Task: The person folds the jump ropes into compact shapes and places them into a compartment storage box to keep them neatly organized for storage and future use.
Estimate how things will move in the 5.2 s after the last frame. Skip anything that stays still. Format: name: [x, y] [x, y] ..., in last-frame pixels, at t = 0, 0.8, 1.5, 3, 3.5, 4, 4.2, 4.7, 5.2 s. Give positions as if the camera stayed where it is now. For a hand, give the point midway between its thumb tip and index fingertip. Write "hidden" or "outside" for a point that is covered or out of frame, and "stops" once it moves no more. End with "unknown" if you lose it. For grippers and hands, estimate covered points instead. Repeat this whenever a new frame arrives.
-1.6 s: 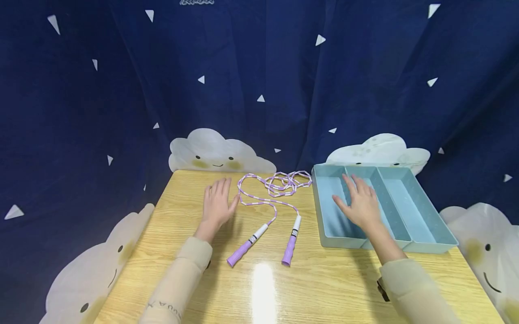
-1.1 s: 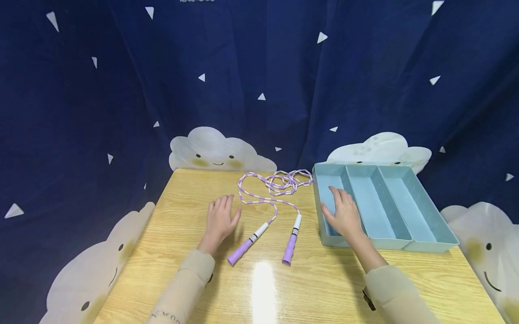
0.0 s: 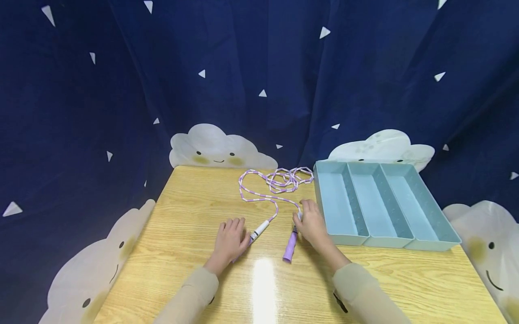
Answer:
left hand: [249, 226] [252, 236] stops
right hand: [300, 208] [300, 217] [300, 219] [297, 224] [295, 224] [291, 225] [291, 226] [291, 225] [290, 216]

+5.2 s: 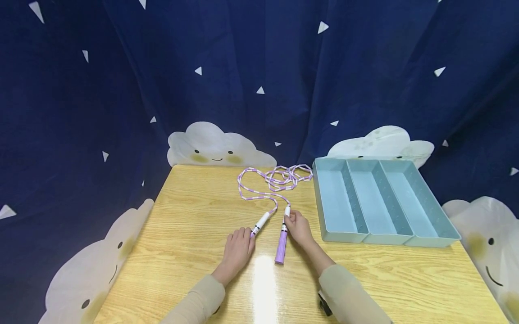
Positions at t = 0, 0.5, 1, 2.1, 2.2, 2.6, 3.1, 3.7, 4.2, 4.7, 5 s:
left hand: [254, 236] [260, 228] [265, 227] [278, 234] [278, 235] [280, 240] [278, 238] [275, 240] [273, 241] [271, 244] [269, 246]
right hand: [289, 214] [286, 213] [282, 211] [282, 205] [282, 205] [282, 204] [281, 202] [280, 203] [285, 207] [285, 204] [281, 204]

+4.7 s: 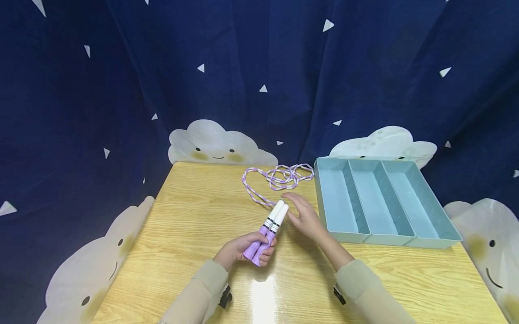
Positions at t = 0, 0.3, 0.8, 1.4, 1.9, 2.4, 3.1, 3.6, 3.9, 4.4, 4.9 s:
purple and white beaded jump rope: [279, 208] [279, 208] [282, 208] [284, 204] [281, 199] [273, 192] [264, 191] [259, 190] [258, 189] [254, 188] [251, 187]
left hand: [272, 244] [271, 245] [272, 246] [277, 241] [278, 231] [271, 221] [263, 212] [258, 208] [257, 207] [254, 204] [250, 201]
right hand: [287, 203] [282, 204] [283, 204] [283, 208] [282, 209] [284, 213] [287, 215] [285, 217] [285, 218] [288, 220] [291, 218]

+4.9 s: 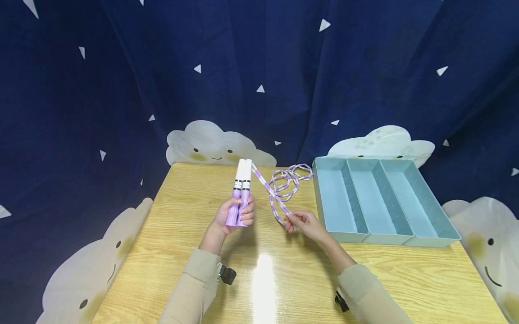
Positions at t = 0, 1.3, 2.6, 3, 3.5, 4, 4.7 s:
purple and white beaded jump rope: [249, 188] [251, 192] [271, 207] [270, 215] [272, 220] [274, 224] [276, 227]
left hand: [247, 202] [251, 207] [264, 227] [264, 234] [267, 237] [270, 236] [271, 242]
right hand: [290, 218] [296, 223] [286, 223] [284, 219] [280, 218] stops

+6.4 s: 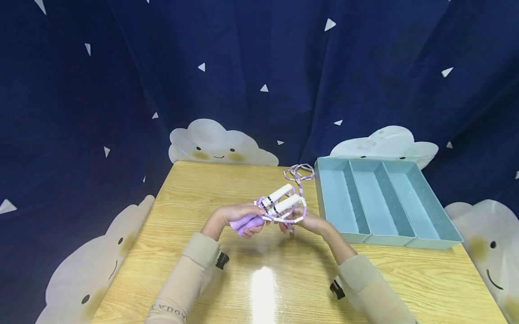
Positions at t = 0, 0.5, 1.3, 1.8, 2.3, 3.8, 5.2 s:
purple and white beaded jump rope: [273, 204] [270, 196] [265, 194] [263, 194] [263, 195] [272, 218] [280, 231]
left hand: [266, 219] [265, 210] [259, 205] [259, 204] [259, 205] [268, 229] [275, 244]
right hand: [285, 221] [284, 221] [288, 225] [292, 227] [293, 228] [290, 215] [281, 217]

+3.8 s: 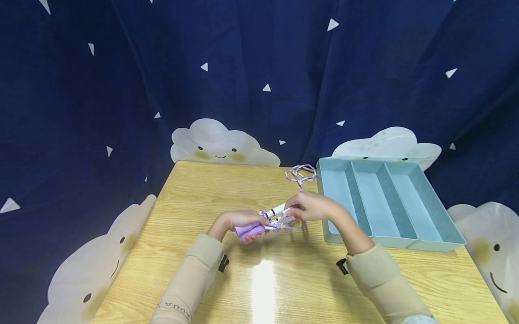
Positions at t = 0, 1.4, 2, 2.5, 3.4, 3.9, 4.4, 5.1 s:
purple and white beaded jump rope: [273, 219] [282, 232] [281, 231] [274, 216] [265, 202] [262, 200] [259, 198] [261, 202]
left hand: [269, 230] [276, 245] [274, 243] [269, 228] [260, 214] [257, 211] [255, 209] [257, 213]
right hand: [292, 215] [283, 218] [279, 217] unknown

